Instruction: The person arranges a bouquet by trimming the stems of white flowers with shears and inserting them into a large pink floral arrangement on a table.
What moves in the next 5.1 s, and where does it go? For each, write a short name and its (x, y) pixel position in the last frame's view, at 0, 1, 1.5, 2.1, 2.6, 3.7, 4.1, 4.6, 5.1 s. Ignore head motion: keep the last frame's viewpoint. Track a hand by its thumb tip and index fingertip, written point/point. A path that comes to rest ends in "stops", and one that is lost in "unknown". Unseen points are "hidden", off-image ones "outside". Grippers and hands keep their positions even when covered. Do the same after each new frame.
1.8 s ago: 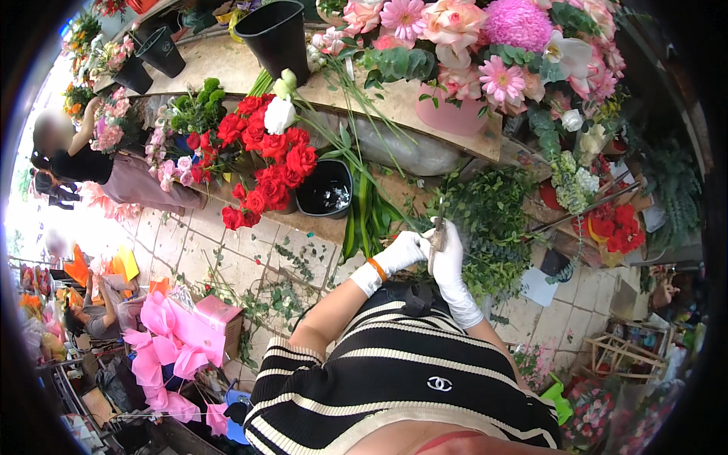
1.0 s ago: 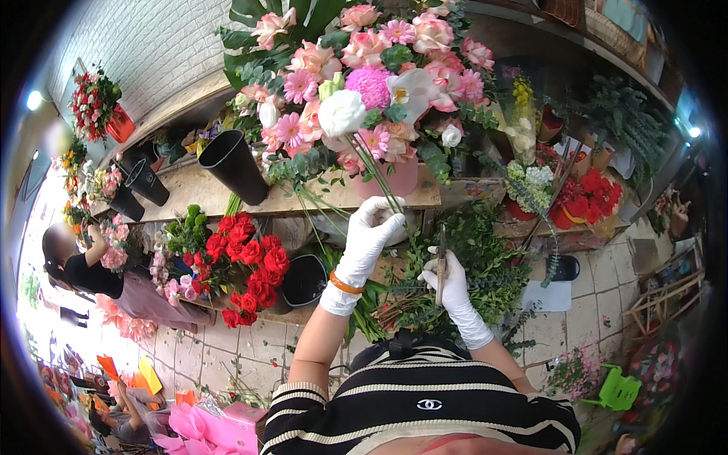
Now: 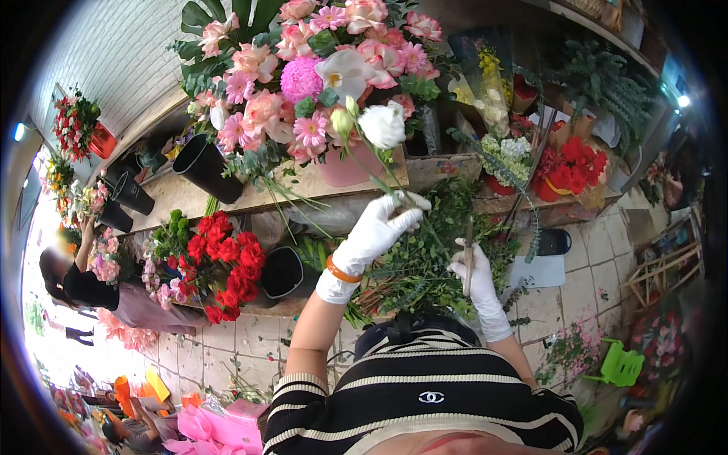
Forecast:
metal shears: (468, 255) (470, 239) (423, 269) hidden hidden hidden hidden hidden hidden
white lisianthus stem with large bloom and green buds: (378, 154) (330, 171) (358, 242) (436, 252) (488, 29) (377, 7) (392, 10) (381, 12) (361, 26)
left hand: (418, 213)/(424, 205) (391, 185)/(397, 180) (408, 229)/(413, 223) (412, 280)/(410, 264) (292, 288)/(292, 282) (298, 280)/(301, 274) (301, 281)/(304, 277) (305, 280)/(309, 277) (302, 287)/(306, 282)
right hand: (454, 265)/(459, 241) (470, 257)/(460, 245) (423, 283)/(426, 258) (432, 271)/(423, 264) (455, 24)/(437, 19) (356, 29)/(351, 22) (384, 19)/(373, 8) (373, 28)/(364, 20) (354, 37)/(348, 33)

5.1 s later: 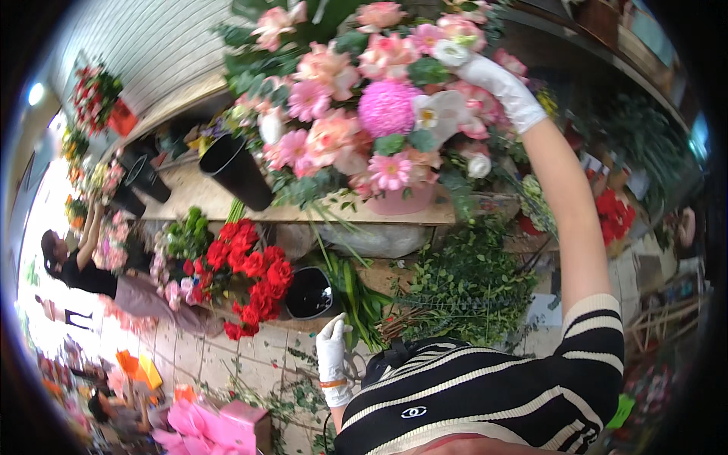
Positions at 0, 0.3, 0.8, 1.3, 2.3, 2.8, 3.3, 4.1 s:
metal shears: hidden hidden (356, 339) (388, 283) (426, 280) (437, 299) (481, 315) (501, 310)
white lisianthus stem with large bloom and green buds: (452, 52) (450, 56) hidden hidden hidden (461, 64) stops
lisianthus stem with green buds: hidden hidden hidden (323, 223) (328, 254) (349, 294) (386, 290) (415, 289)
left hand: (342, 322)/(346, 316) (348, 314)/(351, 308) (326, 302)/(327, 293) (343, 251)/(331, 246) (416, 309)/(421, 309) (429, 320)/(431, 306) (459, 321)/(460, 310) (478, 323)/(480, 315)
right hand: (442, 64)/(433, 56) (441, 68)/(433, 63) (508, 94)/(500, 80) (393, 302)/(392, 277) (421, 300)/(424, 275) (429, 317)/(432, 288) (473, 330)/(477, 302) (492, 325)/(498, 299)

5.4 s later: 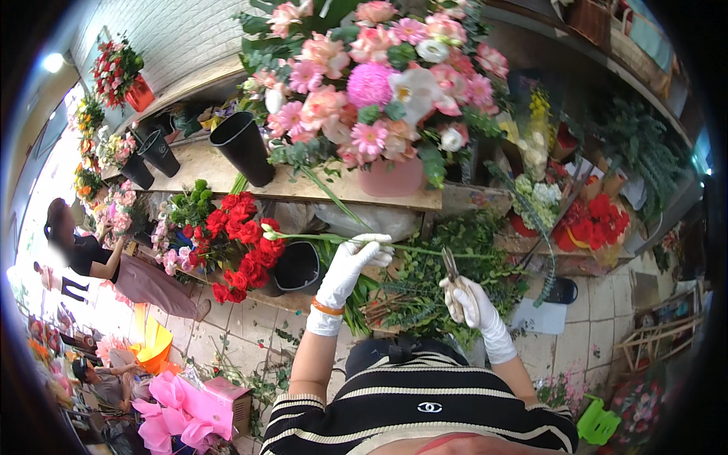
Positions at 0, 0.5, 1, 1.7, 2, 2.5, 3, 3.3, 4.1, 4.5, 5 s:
metal shears: (453, 276) (421, 266) (404, 283) (406, 285) (405, 292) (415, 292) (409, 308) (380, 248) (376, 239) (339, 227) (343, 239)
lisianthus stem with green buds: (336, 240) (159, 141) (260, 21) (322, 24) (323, 27) (330, 37) hidden hidden hidden hidden hidden
white lisianthus stem with small blooms: hidden hidden hidden hidden hidden hidden hidden hidden (300, 201) (304, 209) (308, 221)
left hand: (378, 245)/(387, 240) (165, 137)/(170, 129) (299, 47)/(311, 49) (328, 70)/(329, 68) (330, 73)/(335, 74) (338, 70)/(335, 75) (209, 75)/(214, 73) (311, 191)/(315, 190) (317, 241)/(318, 235) (332, 251)/(336, 246) (302, 228)/(315, 221)
right hand: (455, 290)/(444, 286) (419, 281)/(412, 278) (397, 296)/(395, 291) (400, 293)/(395, 292) (404, 293)/(397, 294) (412, 296)/(405, 294) (399, 310)/(402, 307) (373, 261)/(382, 246) (368, 246)/(376, 236) (332, 236)/(339, 222) (332, 245)/(341, 229)

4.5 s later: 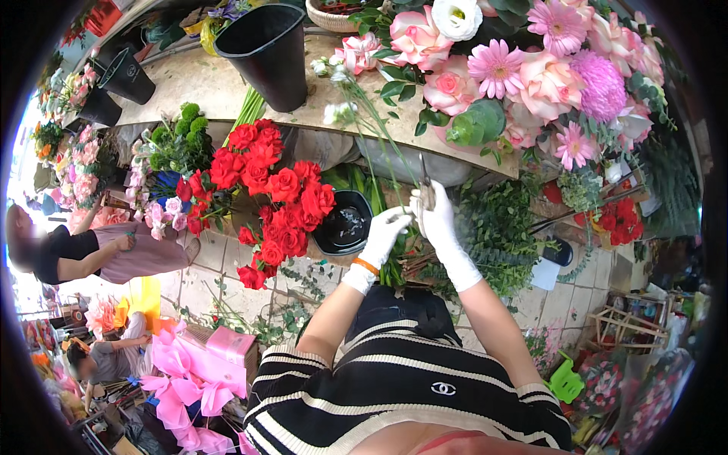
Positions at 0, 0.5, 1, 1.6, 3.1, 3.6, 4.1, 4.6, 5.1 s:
metal shears: (425, 191) (441, 215) (511, 271) (529, 303) (480, 316) (428, 293) (390, 288) (400, 289) (423, 287)
white lisianthus stem with small blooms: (366, 154) (391, 182) (424, 205) (497, 253) (461, 260) (393, 227) (354, 205) (359, 210) (385, 207)
short white lisianthus bloom: hidden hidden hidden hidden (595, 305) (545, 238) (534, 163) (523, 150) (539, 154)
left hand: (409, 218)/(410, 209) (386, 195)/(397, 182) (465, 222)/(466, 211) (530, 257)/(530, 249) (492, 279)/(495, 271) (430, 253)/(435, 245) (390, 239)/(395, 234) (397, 242)/(402, 237) (428, 237)/(431, 227)
right hand: (416, 202)/(425, 183) (427, 222)/(437, 200) (495, 275)/(512, 257) (520, 304)/(524, 288) (544, 292)/(541, 285) (527, 174)/(534, 163) (516, 126)/(523, 122) (503, 112)/(513, 106) (509, 154)/(512, 146)

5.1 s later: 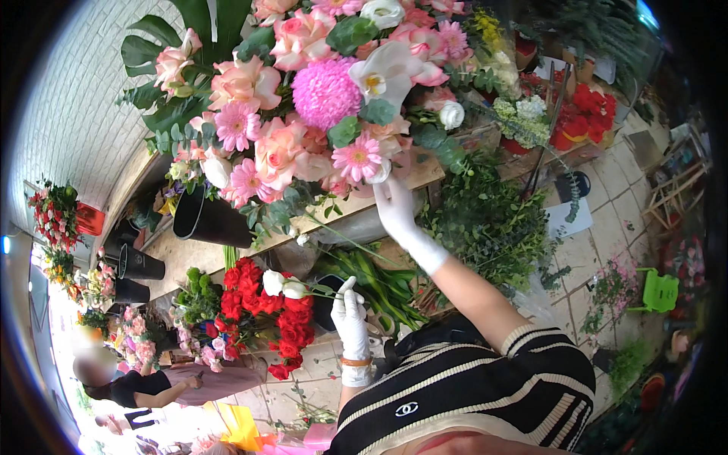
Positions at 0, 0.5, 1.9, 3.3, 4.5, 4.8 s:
metal shears: (373, 330) (428, 309) (453, 170) hidden (532, 271) (515, 285)
white lisianthus stem with small blooms: (305, 290) (444, 243) (490, 80) (570, 111) (497, 163) (486, 194)
small white lisianthus bud sprig: hidden hidden hidden hidden (583, 258) (569, 172)
left hand: (352, 292)/(356, 282) (432, 269)/(431, 260) (439, 86)/(412, 61) (523, 161)/(519, 143) (516, 228)/(517, 222) (512, 238)/(519, 235)
right hand: (377, 183)/(377, 174) (447, 273)/(446, 250) (469, 69)/(461, 66) (554, 121)/(544, 108) (536, 239)/(541, 233) (568, 215)/(543, 194)

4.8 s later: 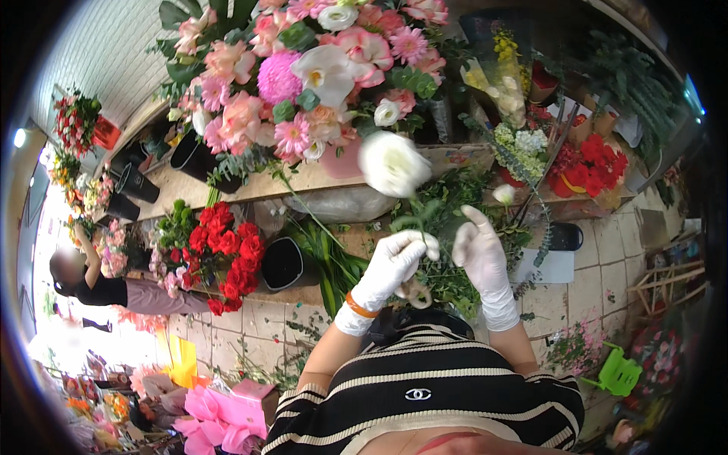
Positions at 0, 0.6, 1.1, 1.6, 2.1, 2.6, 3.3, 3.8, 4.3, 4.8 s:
metal shears: (412, 290) (319, 158) (276, 144) (283, 160) hidden hidden hidden hidden hidden hidden
white lisianthus stem with small blooms: (407, 193) (560, 167) (462, 102) (392, 76) (401, 73) hidden hidden hidden hidden hidden
left hand: (422, 243)/(433, 244) (422, 121)/(442, 77) (370, 119)/(377, 103) (378, 132)/(390, 113) (355, 254)/(358, 224) (341, 290)/(336, 273) (288, 390)/(278, 379) (390, 428)/(390, 427) (537, 349)/(542, 347) (537, 412)/(539, 407)
right hand: (486, 239)/(468, 210) (529, 141)/(521, 132) (429, 76)/(426, 74) (373, 81)/(373, 78) (378, 74)/(378, 71) (368, 79)/(367, 70) (315, 200)/(311, 188) (308, 298)/(303, 294) (403, 373)/(403, 371) (424, 454)/(422, 453)

